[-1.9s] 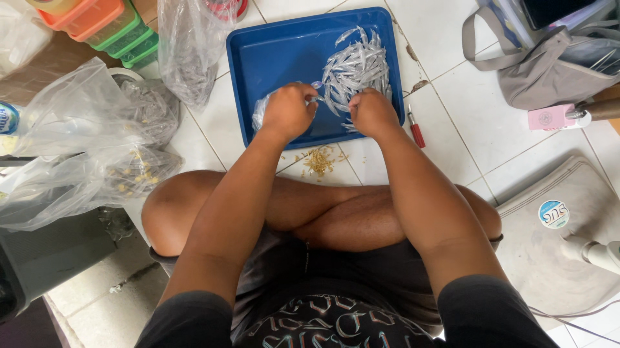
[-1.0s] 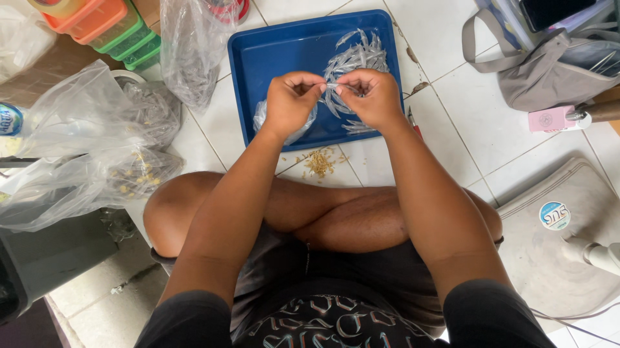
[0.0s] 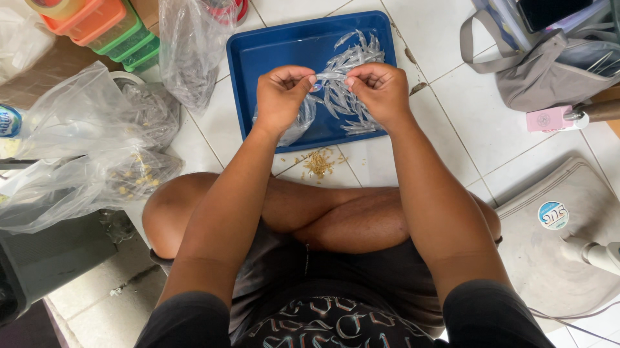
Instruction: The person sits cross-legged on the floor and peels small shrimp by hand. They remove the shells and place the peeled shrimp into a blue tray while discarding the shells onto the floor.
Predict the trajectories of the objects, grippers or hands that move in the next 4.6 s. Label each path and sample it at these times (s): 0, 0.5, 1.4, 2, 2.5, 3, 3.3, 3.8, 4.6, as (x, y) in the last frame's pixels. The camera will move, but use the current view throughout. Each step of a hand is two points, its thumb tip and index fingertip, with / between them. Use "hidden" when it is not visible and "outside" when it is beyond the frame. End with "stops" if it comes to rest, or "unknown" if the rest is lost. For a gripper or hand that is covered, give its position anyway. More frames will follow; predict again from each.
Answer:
small translucent shrimp-like piece: hidden hidden hidden (339, 102) (337, 87) (330, 77) (329, 70) (326, 72) hidden
left hand: (315, 77)/(315, 74) (320, 86)/(314, 68) (284, 115)/(281, 117) (311, 98)/(310, 83) (328, 88)/(328, 82) (322, 79)/(319, 72) (316, 73)/(313, 67) (317, 77)/(312, 67) (289, 116)/(289, 119)
right hand: (345, 80)/(347, 74) (350, 76)/(351, 72) (340, 122)/(339, 116) (336, 104)/(339, 104) (332, 87)/(328, 76) (340, 80)/(338, 70) (345, 74)/(347, 66) (339, 73)/(346, 69) (345, 131)/(344, 130)

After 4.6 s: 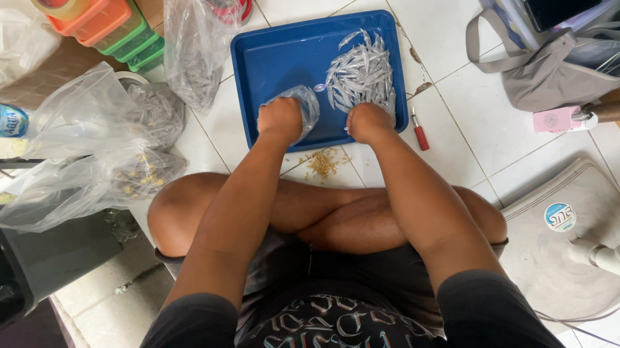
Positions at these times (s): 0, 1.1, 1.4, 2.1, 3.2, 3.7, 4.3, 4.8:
small translucent shrimp-like piece: hidden (318, 88) (318, 82) (330, 69) hidden hidden hidden hidden
small translucent shrimp-like piece: hidden hidden hidden hidden hidden (333, 101) (328, 84) (328, 73)
left hand: (294, 116)/(294, 120) (332, 89)/(329, 83) (327, 85)/(325, 76) (314, 72)/(311, 67) (291, 117)/(289, 120) (316, 97)/(317, 93) (329, 86)/(327, 80) (316, 75)/(305, 57)
right hand: (350, 131)/(348, 130) (333, 88)/(332, 81) (338, 82)/(337, 76) (349, 76)/(348, 66) (340, 128)/(340, 131) (342, 89)/(335, 86) (340, 78)/(341, 76) (348, 76)/(350, 74)

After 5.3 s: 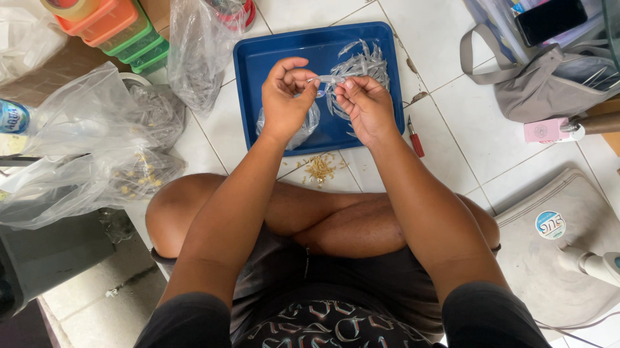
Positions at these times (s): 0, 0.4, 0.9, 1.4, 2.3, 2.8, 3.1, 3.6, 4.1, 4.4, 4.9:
small translucent shrimp-like piece: hidden hidden hidden (347, 112) (329, 83) (328, 80) (329, 80) hidden hidden hidden hidden
left hand: (317, 81)/(306, 63) (290, 100)/(296, 100) (285, 117)/(281, 121) (307, 99)/(308, 91) (323, 87)/(321, 77) (320, 85)/(316, 74) (321, 84)/(316, 75) (286, 108)/(287, 109) (282, 117)/(280, 118) (287, 107)/(287, 106) (330, 105)/(335, 100)
right hand: (347, 82)/(349, 82) (354, 119)/(350, 114) (368, 130)/(363, 133) (352, 103)/(351, 97) (346, 87)/(347, 80) (345, 87)/(345, 80) (345, 87)/(345, 79) (361, 120)/(357, 117) (363, 124)/(364, 127) (359, 122)/(358, 123) (335, 101)/(335, 97)

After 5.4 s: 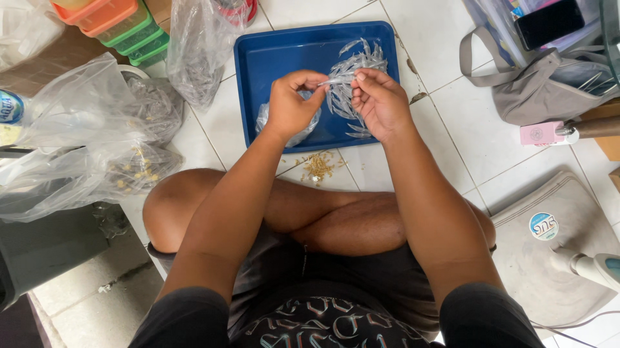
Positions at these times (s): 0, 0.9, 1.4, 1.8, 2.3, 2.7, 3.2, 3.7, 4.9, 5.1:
small translucent shrimp-like piece: hidden hidden hidden hidden (325, 99) (328, 85) (330, 75) (331, 74) hidden hidden
left hand: (327, 88)/(329, 79) (327, 84)/(324, 75) (284, 111)/(280, 116) (285, 111)/(279, 115) (333, 104)/(331, 93) (320, 84)/(318, 84) (318, 78)/(313, 69) (318, 78)/(311, 65) (293, 118)/(289, 119) (301, 107)/(299, 107)
right hand: (358, 76)/(357, 71) (357, 79)/(354, 76) (359, 118)/(356, 115) (350, 126)/(350, 127) (331, 101)/(331, 97) (338, 89)/(336, 83) (343, 85)/(348, 73) (347, 81)/(352, 75) (348, 124)/(349, 130) (343, 106)/(344, 103)

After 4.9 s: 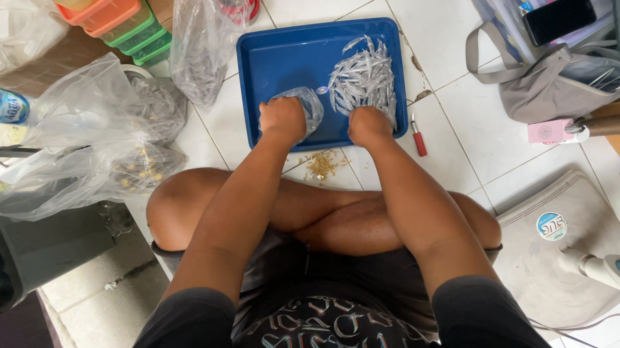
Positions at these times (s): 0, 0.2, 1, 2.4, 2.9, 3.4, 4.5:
small translucent shrimp-like piece: hidden (349, 116) (334, 71) hidden hidden hidden hidden
small translucent shrimp-like piece: hidden hidden hidden hidden hidden (340, 102) (339, 75)
left hand: (296, 117)/(292, 118) (304, 106)/(303, 106) (326, 75)/(324, 70) (305, 103)/(301, 106) (295, 114)/(291, 116) (345, 116)/(349, 93) (329, 77)/(325, 69)
right hand: (351, 122)/(353, 129) (347, 105)/(347, 102) (353, 76)/(354, 69) (390, 99)/(387, 98) (387, 113)/(383, 109) (342, 99)/(347, 94) (362, 74)/(354, 84)

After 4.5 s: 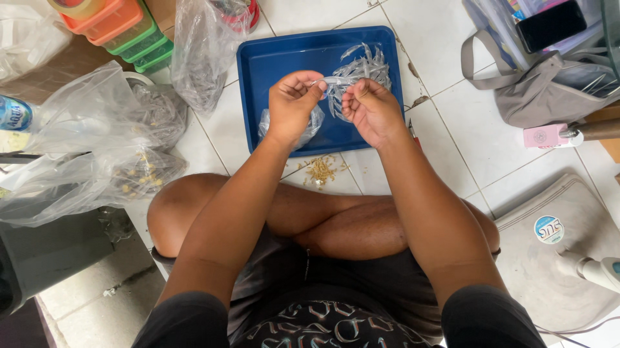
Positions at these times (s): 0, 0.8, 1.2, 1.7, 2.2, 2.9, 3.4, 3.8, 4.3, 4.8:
small translucent shrimp-like piece: hidden hidden hidden hidden (335, 103) (337, 85) (337, 84) hidden hidden hidden
left hand: (326, 83)/(323, 76) (326, 84)/(322, 78) (297, 115)/(298, 115) (288, 116)/(286, 118) (341, 113)/(344, 90) (326, 89)/(324, 79) (328, 88)/(324, 79) (302, 97)/(309, 95) (284, 118)/(282, 119) (298, 110)/(296, 108)
right hand: (359, 80)/(351, 90) (373, 71)/(366, 82) (392, 110)/(389, 104) (384, 112)/(383, 110) (343, 96)/(351, 97) (359, 81)/(354, 89) (361, 81)/(354, 89) (378, 86)/(379, 85) (391, 120)/(383, 115) (393, 116)/(384, 117)

